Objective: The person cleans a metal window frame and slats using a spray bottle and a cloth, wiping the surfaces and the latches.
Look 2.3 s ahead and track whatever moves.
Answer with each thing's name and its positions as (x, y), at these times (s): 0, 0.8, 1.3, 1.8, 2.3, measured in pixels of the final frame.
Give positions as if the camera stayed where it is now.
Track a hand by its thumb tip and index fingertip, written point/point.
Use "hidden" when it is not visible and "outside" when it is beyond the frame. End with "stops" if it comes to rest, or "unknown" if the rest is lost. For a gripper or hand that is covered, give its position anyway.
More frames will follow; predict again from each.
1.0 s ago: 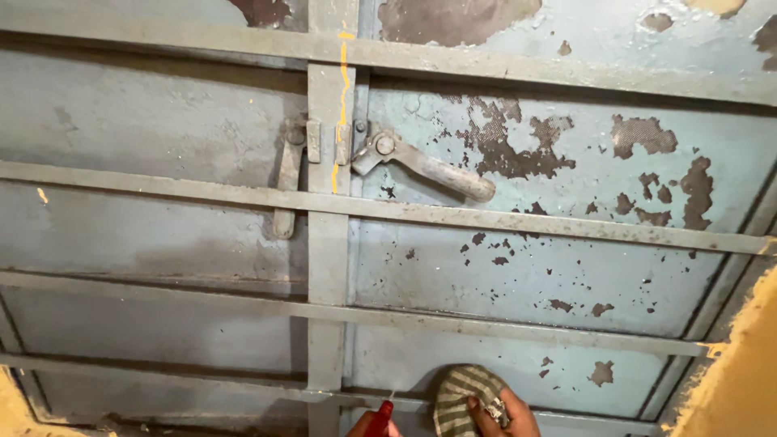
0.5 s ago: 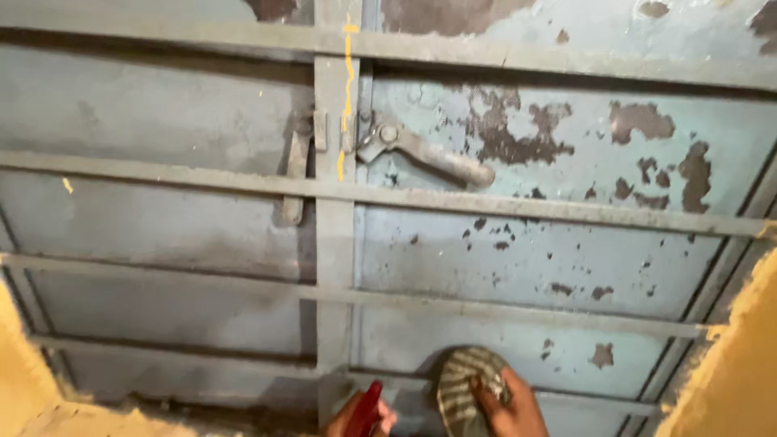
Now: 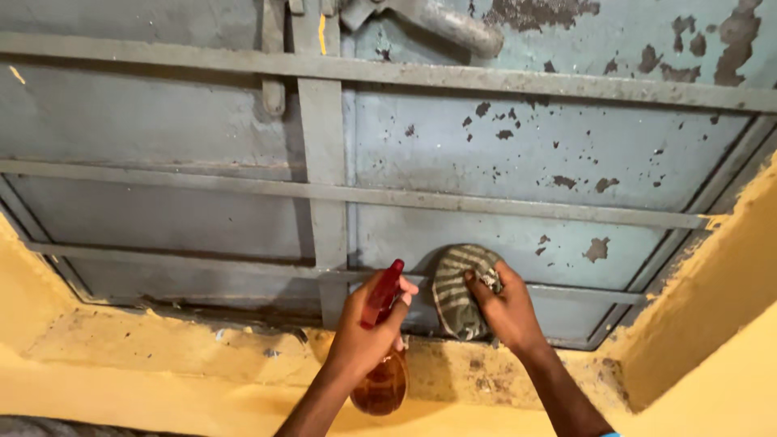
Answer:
amber spray bottle with red nozzle: (380, 344) (409, 334) (423, 335) (460, 342) (496, 358)
green striped cloth: (463, 289) (463, 283) (472, 282) (562, 295) (603, 313)
left hand: (410, 299)/(410, 291) (439, 294)/(441, 287) (453, 294)/(453, 291) (496, 302)/(498, 297) (545, 321)/(541, 318)
right hand: (468, 275)/(466, 266) (469, 271)/(467, 257) (477, 268)/(472, 255) (573, 291)/(584, 285) (615, 316)/(630, 314)

